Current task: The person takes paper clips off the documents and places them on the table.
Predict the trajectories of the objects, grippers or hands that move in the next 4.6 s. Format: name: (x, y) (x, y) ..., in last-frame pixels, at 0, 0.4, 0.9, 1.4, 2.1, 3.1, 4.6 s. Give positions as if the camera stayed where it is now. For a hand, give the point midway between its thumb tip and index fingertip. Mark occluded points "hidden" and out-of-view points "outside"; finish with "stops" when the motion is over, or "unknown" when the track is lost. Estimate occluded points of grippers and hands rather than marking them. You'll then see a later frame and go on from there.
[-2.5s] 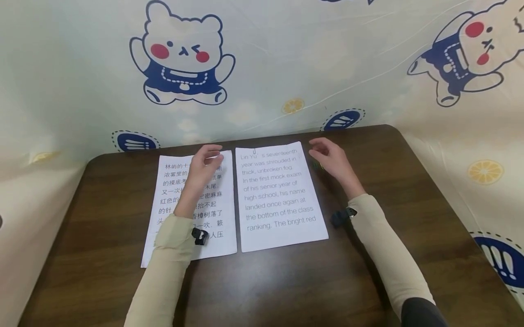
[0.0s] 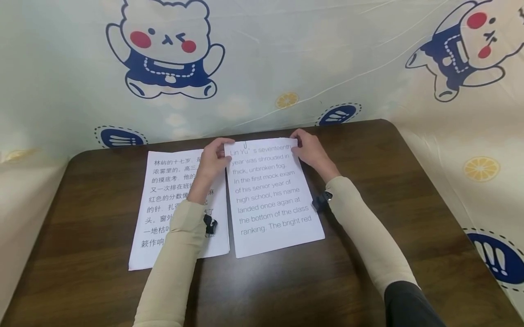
right hand: (284, 142) (284, 140) (285, 139) (274, 135) (271, 140) (272, 139) (274, 135)

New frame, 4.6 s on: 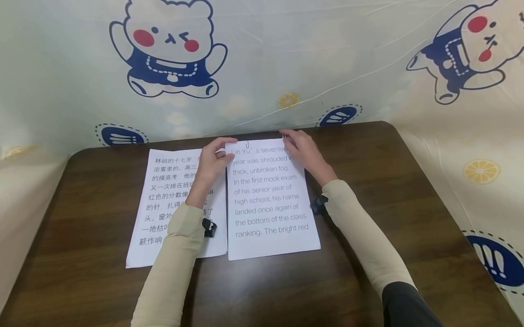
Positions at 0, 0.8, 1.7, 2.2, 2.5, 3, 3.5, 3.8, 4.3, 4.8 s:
white paper clip: (284, 139) (285, 137) (304, 131) (315, 132) (320, 141) (324, 151) (325, 158) stops
right hand: (274, 135) (276, 135) (298, 129) (306, 132) (312, 138) (317, 150) (318, 155) (318, 156) (321, 151) (305, 136)

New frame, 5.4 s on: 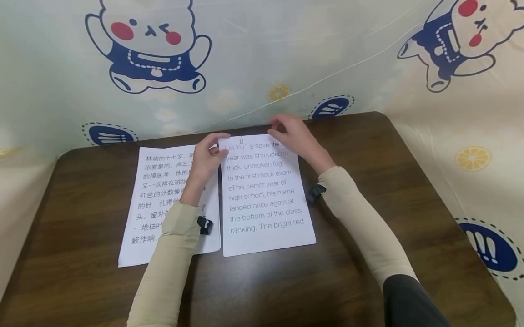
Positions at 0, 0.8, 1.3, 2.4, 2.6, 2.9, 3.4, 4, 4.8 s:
dark paper clip: (242, 140) (242, 140) (242, 138) hidden hidden hidden (241, 135) (254, 127) (284, 127)
right hand: (261, 127) (231, 137) (230, 138) (229, 137) (229, 136) (229, 134) (231, 132) (245, 124) (277, 127)

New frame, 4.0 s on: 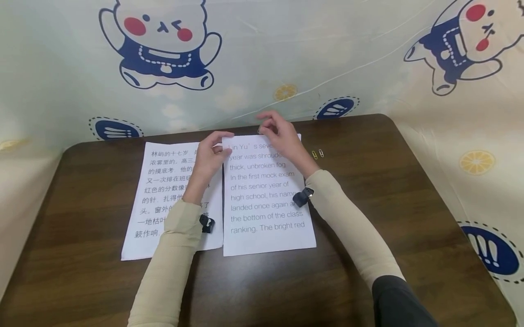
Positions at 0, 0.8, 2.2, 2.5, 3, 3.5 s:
dark paper clip: (260, 125) (290, 126) (327, 150) stops
right hand: (252, 123) (283, 126) (323, 147) stops

